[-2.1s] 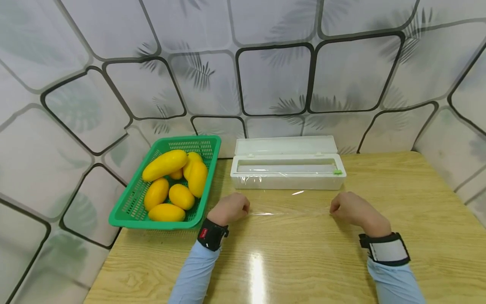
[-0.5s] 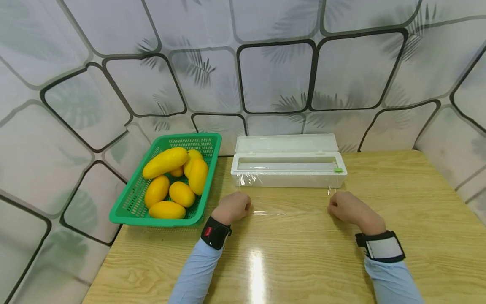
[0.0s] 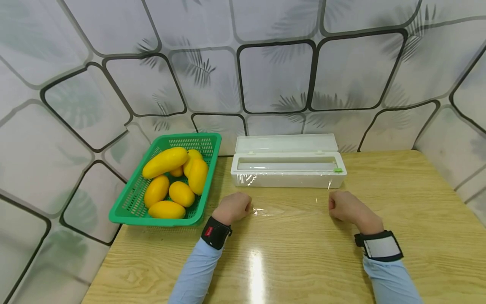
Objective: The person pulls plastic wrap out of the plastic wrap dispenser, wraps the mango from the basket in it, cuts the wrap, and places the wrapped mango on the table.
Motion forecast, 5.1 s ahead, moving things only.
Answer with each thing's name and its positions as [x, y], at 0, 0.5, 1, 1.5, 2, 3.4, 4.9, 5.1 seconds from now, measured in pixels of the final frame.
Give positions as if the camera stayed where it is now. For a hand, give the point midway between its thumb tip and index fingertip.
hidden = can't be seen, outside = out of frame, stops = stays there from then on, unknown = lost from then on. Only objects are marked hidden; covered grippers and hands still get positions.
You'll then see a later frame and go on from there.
left hand: [246, 210] [245, 209] [246, 210] [249, 209] [250, 206] [207, 171] [184, 163] [185, 161]
right hand: [332, 210] [332, 212] [332, 210] [331, 208] [326, 205] [323, 201] stops

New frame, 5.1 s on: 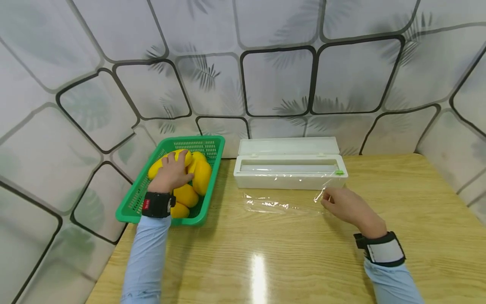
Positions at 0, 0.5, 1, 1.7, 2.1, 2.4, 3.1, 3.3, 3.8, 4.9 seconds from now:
long yellow mango: [169, 164] [169, 164] [170, 163] [170, 164] [171, 163] [171, 163] [171, 153] [174, 149] [183, 144] [230, 150]
left hand: [190, 162] [185, 161] [184, 158] [183, 158] [184, 157] [183, 157] [182, 146] [185, 143] [195, 138] [242, 150]

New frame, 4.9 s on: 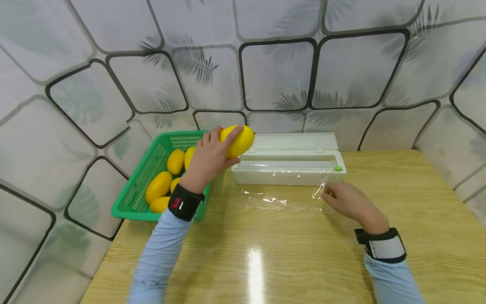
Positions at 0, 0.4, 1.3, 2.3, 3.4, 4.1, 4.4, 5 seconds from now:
long yellow mango: [228, 145] [246, 158] [278, 181] [289, 191] stops
left hand: [240, 145] [257, 161] [284, 184] [298, 195] [294, 194] [294, 194] [291, 195] [286, 193]
right hand: [323, 196] [323, 196] [323, 196] [323, 195] [322, 196] [318, 199] [312, 198] [296, 193]

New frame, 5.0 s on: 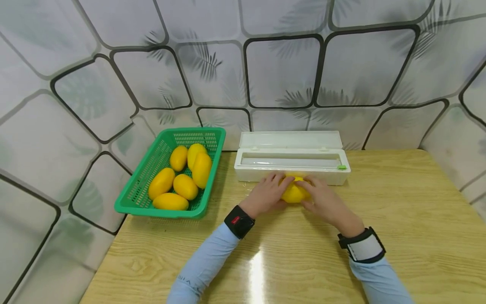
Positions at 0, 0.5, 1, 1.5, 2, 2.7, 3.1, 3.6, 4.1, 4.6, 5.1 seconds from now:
left hand: [289, 191] [263, 195] [257, 203] [255, 208] [253, 203] [248, 198] [249, 195] [257, 188] [263, 192] [275, 193] [273, 191]

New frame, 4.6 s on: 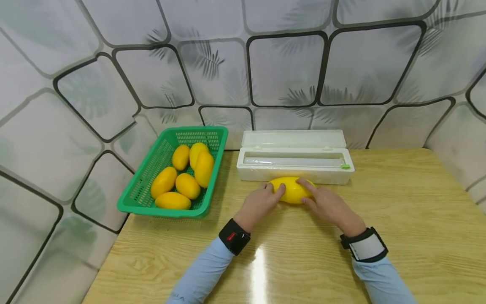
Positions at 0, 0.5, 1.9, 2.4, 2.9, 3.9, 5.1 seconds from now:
right hand: [300, 191] [300, 191] [325, 206] [330, 204] [327, 194] [316, 186] [302, 192]

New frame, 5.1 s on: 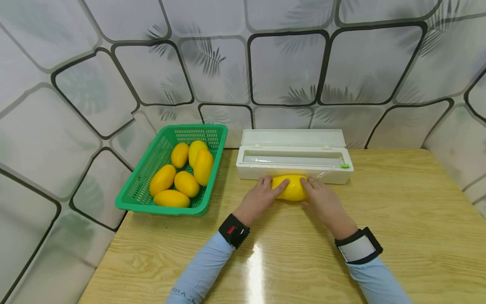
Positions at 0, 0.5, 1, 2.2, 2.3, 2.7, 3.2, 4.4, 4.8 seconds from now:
left hand: [279, 189] [275, 188] [275, 188] [272, 186] [271, 185] [273, 186] [274, 185] [270, 183] [270, 184]
right hand: [302, 191] [302, 188] [303, 185] [314, 183] [312, 183] [311, 183] [311, 183] [308, 184] [306, 184]

